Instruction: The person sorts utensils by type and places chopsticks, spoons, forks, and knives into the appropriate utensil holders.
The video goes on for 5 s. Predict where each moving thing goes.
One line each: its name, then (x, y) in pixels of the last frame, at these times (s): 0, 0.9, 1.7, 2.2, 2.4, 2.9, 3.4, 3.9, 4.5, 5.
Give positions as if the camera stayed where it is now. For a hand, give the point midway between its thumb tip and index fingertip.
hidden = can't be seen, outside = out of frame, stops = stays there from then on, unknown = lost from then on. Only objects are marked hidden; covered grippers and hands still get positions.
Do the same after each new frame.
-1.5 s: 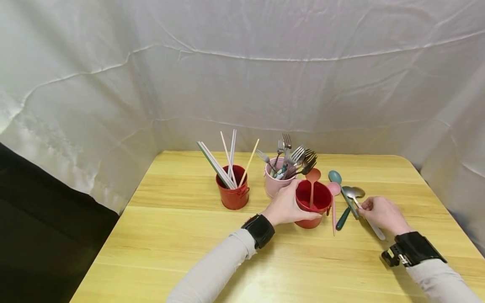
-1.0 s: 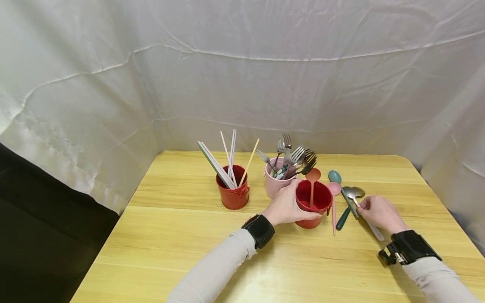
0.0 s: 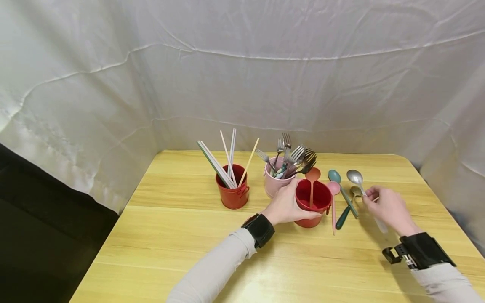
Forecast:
silver spoon with white handle: (368, 199) (343, 161) (305, 195) stops
teal plastic spoon: (344, 193) (344, 193) (344, 193) (344, 193) (344, 193) (344, 193) (344, 191) (343, 191) (350, 190) (355, 188)
right hand: (365, 198) (342, 163) (335, 182) (355, 190) (360, 197) (350, 197) (345, 194) (345, 193) (352, 192) (357, 190)

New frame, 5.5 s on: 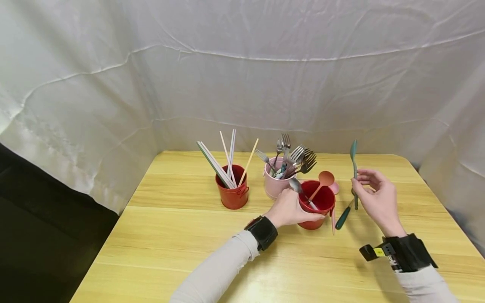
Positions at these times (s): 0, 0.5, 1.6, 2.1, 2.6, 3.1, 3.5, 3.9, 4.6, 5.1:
teal plastic spoon: (355, 174) (347, 166) (315, 190) stops
gold spoon with dark green handle: (349, 208) (349, 208) (349, 208) (349, 208) (349, 208) (349, 208) (349, 209) (351, 211) (358, 210) (360, 195)
right hand: (356, 177) (347, 171) (342, 186) (351, 196) (350, 202) (346, 205) (346, 208) (348, 209) (354, 209) (359, 196)

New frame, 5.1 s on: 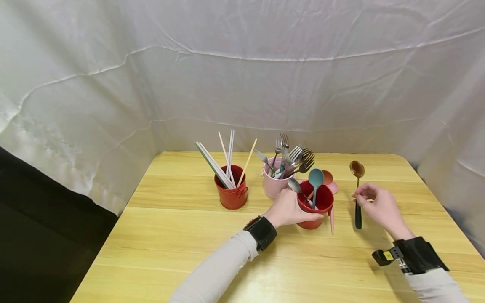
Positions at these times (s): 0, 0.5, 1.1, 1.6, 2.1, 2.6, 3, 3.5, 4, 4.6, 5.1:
gold spoon with dark green handle: (358, 194) (359, 174) (341, 170) (318, 190) stops
pink plastic spoon: (333, 209) (333, 209) (333, 209) (333, 209) (333, 209) (333, 209) (333, 209) (333, 209) (337, 208) (347, 211) (350, 210)
right hand: (357, 196) (359, 176) (341, 172) (336, 183) (343, 188) (338, 195) (335, 200) (333, 205) (336, 213) (347, 216) (350, 215)

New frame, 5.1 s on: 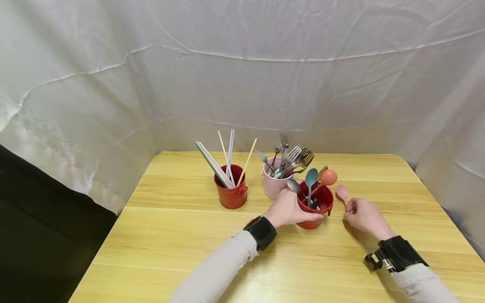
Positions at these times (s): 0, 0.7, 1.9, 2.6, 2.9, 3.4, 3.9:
pink plastic spoon: (349, 210) (354, 199) (354, 171) (323, 186) stops
red metal bucket: (314, 205) (314, 206) (314, 206) (314, 206) (317, 205) (332, 198) (334, 196)
left hand: (319, 201) (318, 200) (320, 201) (318, 201) (321, 201) (335, 193) (338, 192)
right hand: (349, 214) (353, 201) (352, 175) (339, 188) (345, 189) (357, 192) (359, 192)

